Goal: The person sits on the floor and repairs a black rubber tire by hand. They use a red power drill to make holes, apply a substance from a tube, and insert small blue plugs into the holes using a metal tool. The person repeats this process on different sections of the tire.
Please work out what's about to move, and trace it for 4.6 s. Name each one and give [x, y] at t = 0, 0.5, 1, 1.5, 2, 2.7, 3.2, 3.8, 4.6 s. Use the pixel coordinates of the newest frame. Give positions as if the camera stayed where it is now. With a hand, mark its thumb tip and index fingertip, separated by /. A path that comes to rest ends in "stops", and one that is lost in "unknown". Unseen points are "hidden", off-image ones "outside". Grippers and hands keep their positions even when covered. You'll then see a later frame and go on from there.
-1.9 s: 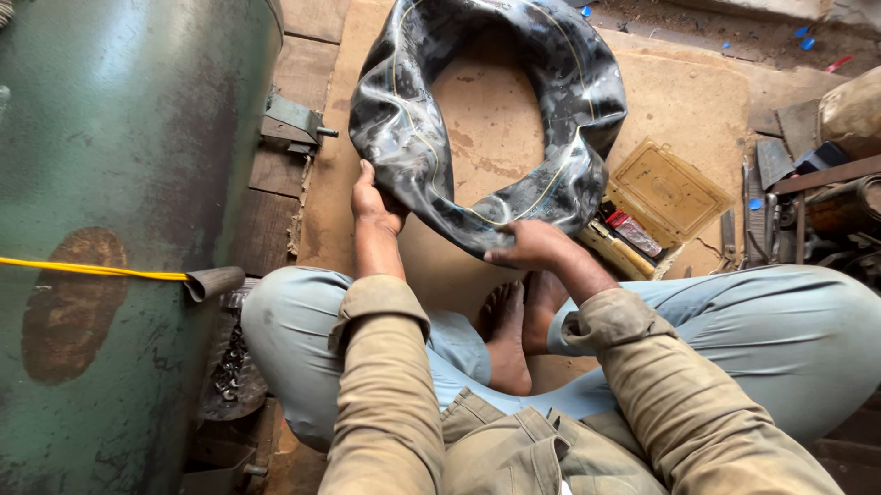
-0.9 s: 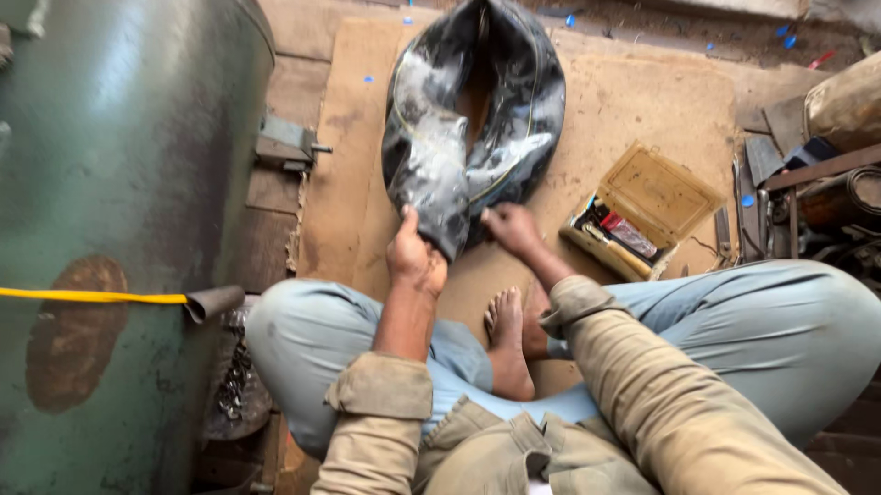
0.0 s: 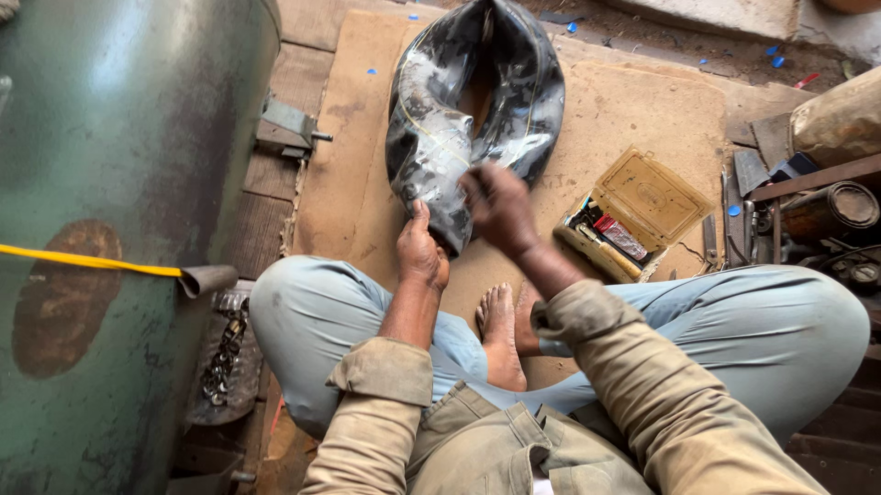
black rubber inner tube: [468, 127] [471, 132] [467, 120] [483, 122] [447, 127] [445, 123] [441, 120] [441, 118] [450, 119]
red power drill: hidden hidden outside outside [877, 275] [537, 234] [521, 233] [518, 245] [519, 234]
left hand: [417, 200]/[435, 198] [425, 204]/[442, 200] [403, 194]/[425, 189] [415, 201]/[431, 198] [395, 186]/[409, 185] [388, 182]/[409, 180] [392, 178]/[413, 180] stops
right hand: [460, 183]/[467, 186] [697, 97]/[701, 90] outside outside outside/[875, 235] [587, 252]/[553, 271] [562, 244]/[537, 266] [559, 257]/[535, 285] [558, 250]/[536, 266]

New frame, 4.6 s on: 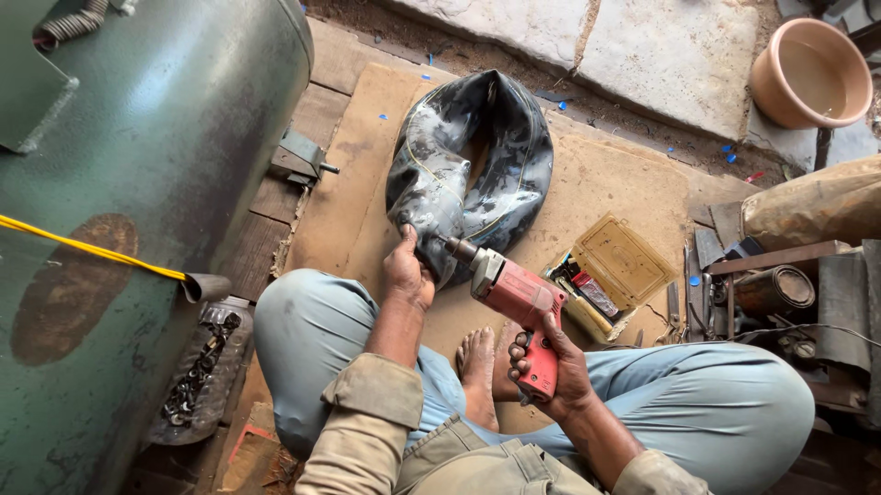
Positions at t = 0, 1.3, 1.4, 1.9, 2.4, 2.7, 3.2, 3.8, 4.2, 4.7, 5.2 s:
right hand: [554, 317]/[530, 330] [563, 325]/[535, 335] [567, 321]/[539, 335] [563, 313]/[534, 325] [559, 314]/[531, 330] [560, 322]/[534, 336] [562, 323]/[535, 340] [568, 325]/[540, 341] [572, 325]/[543, 341] [568, 329]/[538, 342] [558, 317]/[532, 336]

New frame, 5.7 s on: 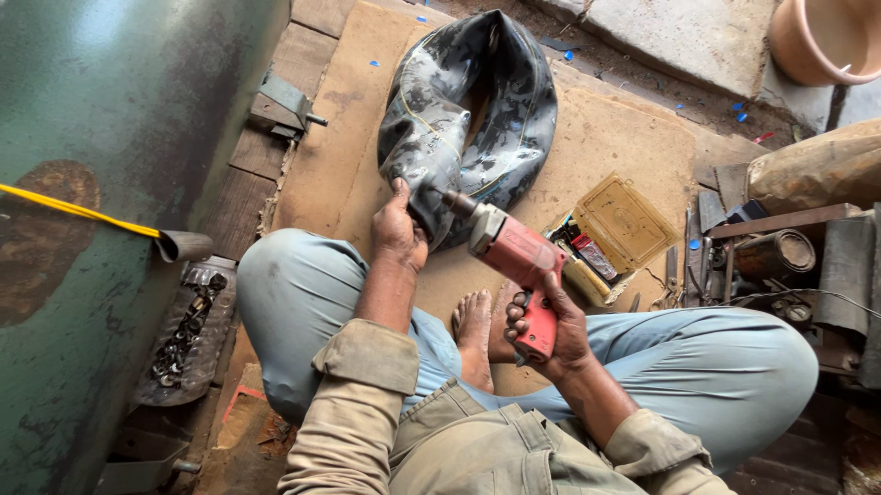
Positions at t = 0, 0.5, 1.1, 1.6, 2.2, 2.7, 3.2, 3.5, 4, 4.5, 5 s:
red power drill: [518, 254] [516, 256] [525, 268] [526, 264] [517, 276] [522, 269] [523, 265] [518, 258] [522, 266] [517, 257] [521, 256]
right hand: [556, 275]/[527, 288] [556, 279]/[527, 292] [564, 289]/[534, 302] [566, 288]/[537, 299] [554, 293]/[522, 310] [559, 287]/[530, 311] [562, 283]/[532, 303] [557, 282]/[527, 295] [560, 287]/[529, 305] [557, 280]/[526, 294] [560, 278]/[529, 294]

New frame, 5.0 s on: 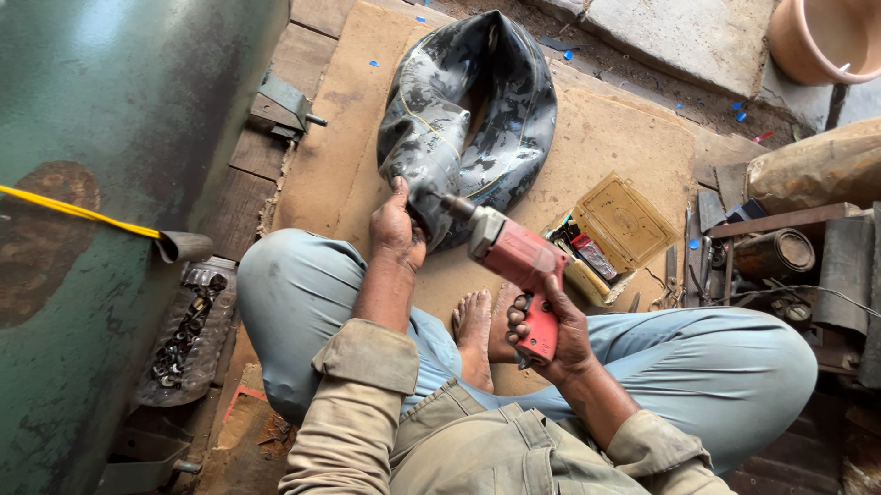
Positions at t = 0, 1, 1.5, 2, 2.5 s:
red power drill: [518, 256] [528, 266] [528, 270] [529, 270] [516, 261]
right hand: [556, 277]/[526, 293] [567, 288]/[537, 303] [566, 291]/[535, 309] [566, 290]/[535, 307] [555, 283]/[524, 294]

